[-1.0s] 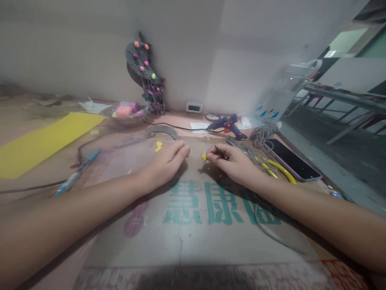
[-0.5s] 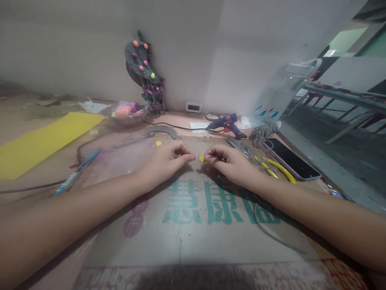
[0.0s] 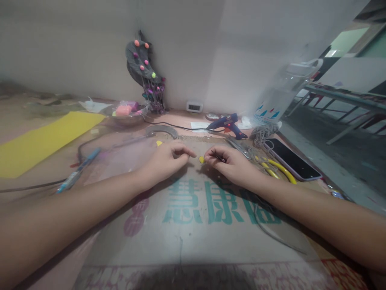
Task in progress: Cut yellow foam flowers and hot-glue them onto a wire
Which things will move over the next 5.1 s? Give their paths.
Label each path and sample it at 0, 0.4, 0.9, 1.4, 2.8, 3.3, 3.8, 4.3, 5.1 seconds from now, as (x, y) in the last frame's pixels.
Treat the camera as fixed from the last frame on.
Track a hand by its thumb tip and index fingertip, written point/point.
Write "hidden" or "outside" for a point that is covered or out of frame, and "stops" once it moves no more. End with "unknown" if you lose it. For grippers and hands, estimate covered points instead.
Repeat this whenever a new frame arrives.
pink thread snips: (221, 158) (218, 160) (205, 160) (206, 161) (214, 165) (213, 167) (216, 156) (213, 165) (217, 155)
left hand: (187, 156)/(195, 157) (201, 164)/(196, 171) (196, 157)/(191, 167) (196, 160)/(190, 171) (196, 169)/(190, 176) (197, 169)/(189, 177) (196, 165)/(188, 175) stops
right hand: (206, 158)/(206, 163) (204, 160)/(205, 165) (208, 162)/(208, 172) (205, 160)/(212, 175) (207, 168)/(199, 167) (205, 170)/(200, 169) (206, 155)/(200, 152) (204, 168)/(199, 166) (210, 153)/(201, 150)

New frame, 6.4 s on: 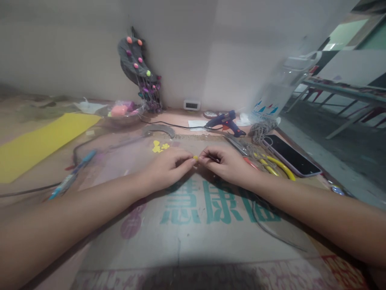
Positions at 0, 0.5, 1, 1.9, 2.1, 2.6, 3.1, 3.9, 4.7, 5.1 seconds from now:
grey wire with yellow foam flower: (195, 159) (197, 158) (197, 159) (192, 152) (190, 146) (189, 147) (190, 146) (194, 150) stops
pink thread snips: (212, 159) (213, 158) (210, 158) (205, 156) (203, 153) (201, 161) (200, 160) (200, 155) stops
left hand: (196, 160)/(187, 172) (194, 158)/(193, 164) (194, 158)/(191, 165) (190, 149)/(187, 159) (186, 145)/(185, 154) (186, 145)/(186, 155) (187, 145)/(186, 155) (190, 149)/(189, 159) stops
right hand: (200, 160)/(201, 166) (199, 156)/(197, 160) (198, 163)/(200, 166) (210, 156)/(196, 152) (207, 159)/(196, 151) (201, 161)/(194, 162) (202, 162)/(192, 158) (203, 156)/(194, 162) (202, 157)/(207, 171) (202, 158)/(211, 172)

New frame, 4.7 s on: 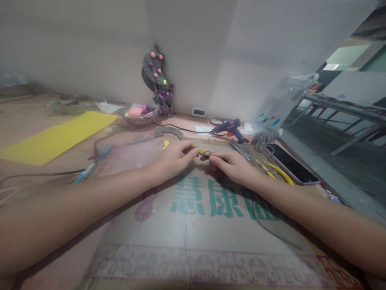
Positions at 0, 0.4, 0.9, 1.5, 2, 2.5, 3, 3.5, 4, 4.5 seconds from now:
pink thread snips: (206, 156) (206, 157) (207, 156) (206, 157) (207, 157) (206, 161) (207, 157) (207, 158) (203, 172) (205, 177)
right hand: (208, 158)/(212, 171) (209, 158)/(216, 171) (209, 157)/(207, 168) (207, 158)/(205, 168) (208, 160)/(202, 162) (206, 162)/(200, 162) (207, 159)/(202, 162) (207, 160)/(202, 163) (202, 173)/(197, 168) (207, 160)/(204, 162)

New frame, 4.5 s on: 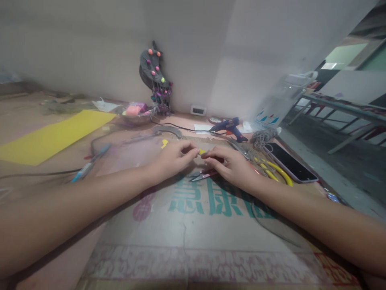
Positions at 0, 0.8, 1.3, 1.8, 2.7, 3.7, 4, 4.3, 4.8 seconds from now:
grey wire with yellow foam flower: (202, 152) (204, 159) (204, 160) (202, 155) (203, 154) (206, 152) (203, 154) (202, 154) (201, 151)
left hand: (198, 150)/(197, 157) (204, 162)/(197, 167) (203, 163)/(197, 168) (200, 157)/(197, 162) (201, 153)/(197, 161) (197, 156)/(201, 157) (202, 154)/(200, 159) (200, 154)/(198, 159) (200, 151)/(198, 156)
right hand: (206, 159)/(203, 161) (207, 159)/(207, 164) (209, 161)/(208, 167) (207, 157)/(206, 160) (212, 152)/(205, 145) (210, 151)/(209, 159) (205, 156)/(203, 162) (220, 139)/(220, 142) (235, 135)/(235, 126)

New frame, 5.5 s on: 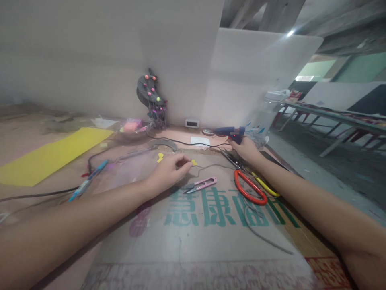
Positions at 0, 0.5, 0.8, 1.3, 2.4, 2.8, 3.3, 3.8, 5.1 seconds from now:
grey wire with yellow foam flower: (194, 163) (187, 155) (185, 152) (185, 150) (184, 150) (185, 150) stops
blue hot glue gun: (231, 133) (227, 140) (221, 153) (219, 156) (218, 156) (218, 156) (218, 156) (218, 156) (231, 126)
left hand: (193, 164)/(191, 169) (186, 155)/(185, 161) stops
right hand: (229, 140)/(231, 140) (216, 148)/(214, 149) (210, 160)/(213, 165) (208, 161)/(213, 166) (208, 160)/(209, 158) (207, 160)/(208, 157) (207, 160)/(207, 157) (206, 160)/(208, 158) (224, 132)/(223, 133)

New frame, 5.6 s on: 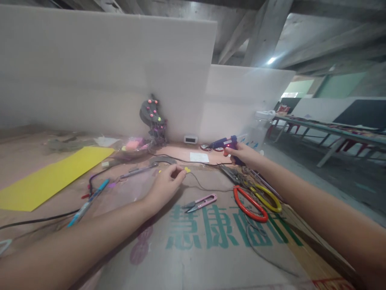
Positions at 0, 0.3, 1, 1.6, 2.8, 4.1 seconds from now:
grey wire with yellow foam flower: (188, 170) (189, 171) (189, 171) (189, 172) (194, 180) (192, 193)
blue hot glue gun: (225, 145) (224, 146) (211, 145) (209, 151) stops
left hand: (186, 172)/(185, 177) (186, 173)/(186, 178) (186, 173)/(186, 178) (187, 173)/(187, 178) (192, 180)/(190, 184) (193, 184)/(196, 187)
right hand: (223, 149)/(226, 153) (222, 151)/(224, 156) (207, 150)/(208, 149) (218, 160)/(219, 157) (196, 186)/(194, 185) (193, 194)/(196, 197)

